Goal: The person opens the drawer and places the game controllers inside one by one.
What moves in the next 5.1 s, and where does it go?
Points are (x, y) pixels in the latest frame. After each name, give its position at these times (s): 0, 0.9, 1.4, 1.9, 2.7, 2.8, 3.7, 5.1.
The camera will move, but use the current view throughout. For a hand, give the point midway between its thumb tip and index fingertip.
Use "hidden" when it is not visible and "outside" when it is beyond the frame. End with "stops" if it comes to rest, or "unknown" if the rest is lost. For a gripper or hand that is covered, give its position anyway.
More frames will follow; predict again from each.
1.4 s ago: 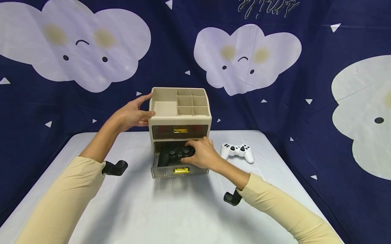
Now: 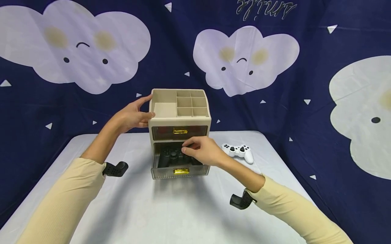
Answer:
translucent drawer with gold handle: (180, 171) (180, 171) (180, 170) (180, 169) (180, 158) (180, 157) (180, 149) (180, 147)
right hand: (183, 150) (185, 184) (184, 179) (182, 173) (181, 160) (181, 159) (181, 151) (183, 163)

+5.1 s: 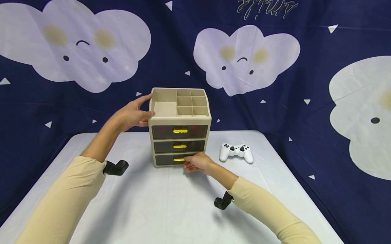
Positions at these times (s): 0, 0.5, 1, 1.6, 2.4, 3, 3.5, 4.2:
translucent drawer with gold handle: (179, 160) (179, 160) (179, 162) (179, 173) (179, 183) stops
right hand: (183, 162) (182, 161) (182, 165) (183, 176) (184, 188) (189, 186) (217, 146) (238, 136)

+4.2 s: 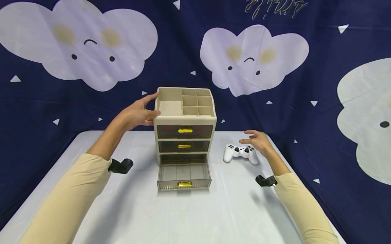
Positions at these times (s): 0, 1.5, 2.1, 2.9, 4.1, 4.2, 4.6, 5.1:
white game controller: (241, 152) (240, 152) (240, 147) (232, 150) (204, 161) (203, 160) (194, 163) (186, 165)
right hand: (243, 137) (244, 152) (244, 147) (236, 151) (209, 161) (207, 161) (198, 163) (190, 164)

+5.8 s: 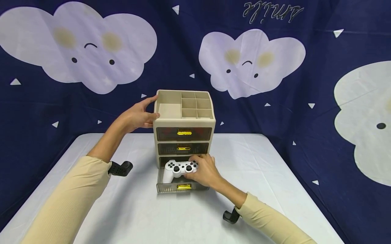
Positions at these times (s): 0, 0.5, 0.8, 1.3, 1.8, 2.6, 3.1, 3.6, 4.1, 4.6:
translucent drawer with gold handle: (183, 186) (183, 186) (183, 186) (183, 186) (183, 186) (184, 186) (184, 180) (183, 171) (183, 164) (183, 161)
right hand: (186, 169) (187, 171) (186, 171) (185, 169) (187, 189) (188, 192) (187, 184) (186, 173) (185, 166) (185, 162)

